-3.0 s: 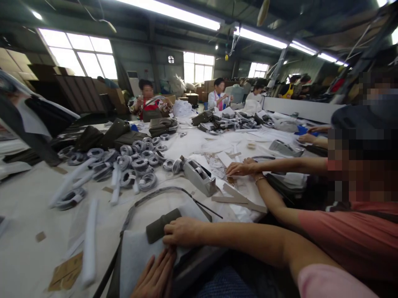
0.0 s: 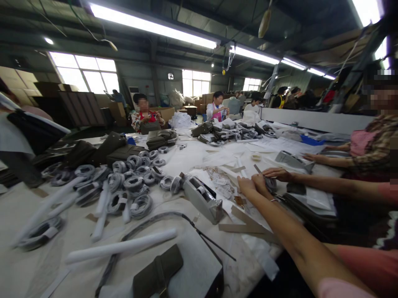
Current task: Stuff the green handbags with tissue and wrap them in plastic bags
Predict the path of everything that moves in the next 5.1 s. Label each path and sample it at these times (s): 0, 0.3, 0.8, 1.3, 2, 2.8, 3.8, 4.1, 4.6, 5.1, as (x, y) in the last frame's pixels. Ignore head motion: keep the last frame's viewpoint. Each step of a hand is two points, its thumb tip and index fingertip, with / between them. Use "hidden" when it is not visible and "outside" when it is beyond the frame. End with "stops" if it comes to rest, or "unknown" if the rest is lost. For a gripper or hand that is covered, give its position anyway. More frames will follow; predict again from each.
white foam tube: (123, 246) (123, 246) (123, 246) (123, 246) (123, 246) (123, 246) outside outside outside hidden
folded white foam sheet: (233, 176) (223, 166) outside outside outside outside outside outside outside outside
right hand: (234, 181)/(237, 177) (236, 180)/(234, 174) (199, 261)/(175, 263) outside/(160, 293) outside outside (240, 290)/(228, 279) outside outside/(208, 294) (208, 294)/(191, 291)

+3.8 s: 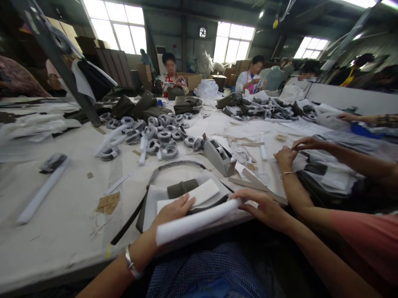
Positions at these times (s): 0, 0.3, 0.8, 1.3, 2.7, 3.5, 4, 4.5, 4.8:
green handbag with white wrapping: (183, 204) (183, 204) (182, 203) (181, 204) (171, 205) (170, 207) (172, 204) stops
white foam tube: (198, 221) (196, 225) (201, 223) hidden (221, 195) (220, 199) stops
folded white foam sheet: (188, 200) (190, 198) (187, 199) (186, 201) (177, 201) stops
bunch of cardboard strips: (254, 182) (254, 182) (254, 182) (254, 182) (254, 182) (254, 182) (248, 179) (253, 148) (243, 158)
right hand: (239, 203)/(231, 197) (230, 216)/(219, 211) (224, 209)/(214, 206) (215, 204)/(204, 198) (217, 201)/(215, 195) (218, 207)/(217, 204) (260, 188)/(256, 177) (259, 154)/(258, 153) (256, 157)/(255, 153)

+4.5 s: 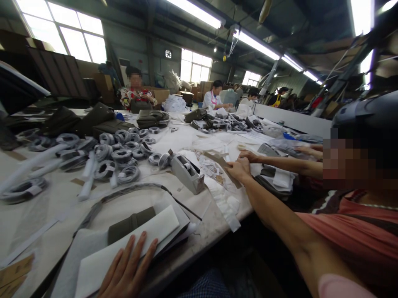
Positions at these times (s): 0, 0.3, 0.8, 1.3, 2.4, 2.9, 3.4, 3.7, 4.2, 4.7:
green handbag with white wrapping: (124, 247) (124, 249) (121, 255) (120, 255) (113, 253) (118, 253) (119, 253) (124, 254) (127, 254) (119, 248)
white foam tube: (190, 230) (190, 230) (190, 230) (190, 230) (165, 233) (163, 242) (139, 266) stops
folded white foam sheet: (129, 249) (130, 250) (129, 252) (129, 252) (111, 250) (122, 247) (124, 250) (132, 251) (134, 251) (126, 242)
bunch of cardboard strips: (219, 161) (211, 171) stops
taped white foam strip: hidden hidden (220, 200) (217, 204) hidden hidden hidden hidden hidden (165, 291)
left hand: (132, 272)/(155, 244) (133, 271)/(155, 245) (143, 275)/(155, 245) (140, 275)/(155, 244) (128, 264)/(129, 243) (130, 266)/(142, 241) (131, 272)/(145, 249) (137, 271)/(154, 247) (138, 270)/(156, 247) (127, 261)/(148, 235)
right hand: (224, 166)/(223, 165) (221, 170)/(220, 165) (222, 206)/(221, 204) (218, 206)/(216, 207) unknown

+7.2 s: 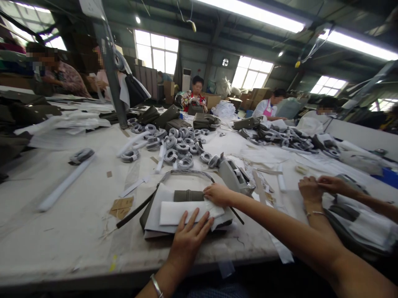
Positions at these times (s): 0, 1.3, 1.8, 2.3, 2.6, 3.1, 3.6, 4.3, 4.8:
taped white foam strip: (226, 268) hidden (222, 252) (220, 250) (222, 249) (228, 267) (218, 223) stops

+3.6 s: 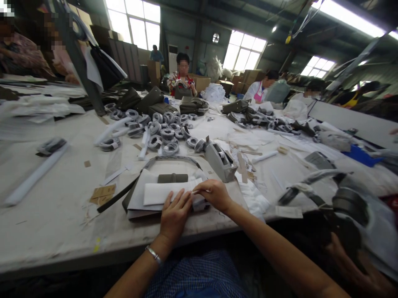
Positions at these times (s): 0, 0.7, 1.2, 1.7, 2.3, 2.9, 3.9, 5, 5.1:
piece of clear tape: hidden hidden hidden hidden (237, 175) (221, 192) (193, 188) (193, 185) hidden
right hand: (196, 191)/(193, 193) (191, 189)/(193, 188) (228, 153)/(227, 155) unknown

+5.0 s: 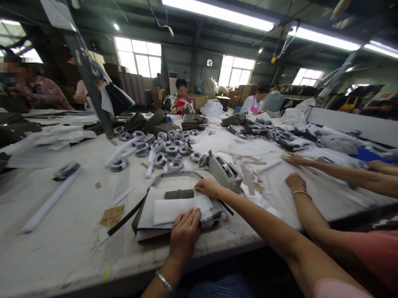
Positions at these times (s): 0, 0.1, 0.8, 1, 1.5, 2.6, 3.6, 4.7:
green handbag with white wrapping: (177, 211) (177, 212) (186, 201) (188, 203) (182, 202) (183, 202) (182, 202) (181, 198)
folded white foam sheet: (182, 209) (182, 210) (190, 198) (191, 199) (184, 199) (187, 199) (186, 199) (181, 194)
taped white foam strip: (206, 217) (206, 217) (213, 203) (214, 201) (209, 194) (213, 199) (213, 199) (206, 191)
small white foam strip: hidden hidden (209, 190) (210, 189) (205, 183) (208, 187) (208, 187) (200, 180)
left hand: (193, 223)/(202, 212) (195, 222)/(202, 212) (170, 224)/(179, 209) (171, 224)/(179, 210) (174, 232)/(171, 211) (171, 230)/(176, 212) (170, 230)/(175, 212) (162, 225)/(165, 210)
right hand: (195, 189)/(194, 190) (198, 199)/(194, 195) (216, 212)/(212, 206) (207, 222)/(209, 218) (185, 224)/(183, 212) (257, 207)/(254, 203) (240, 235)/(234, 235) unknown

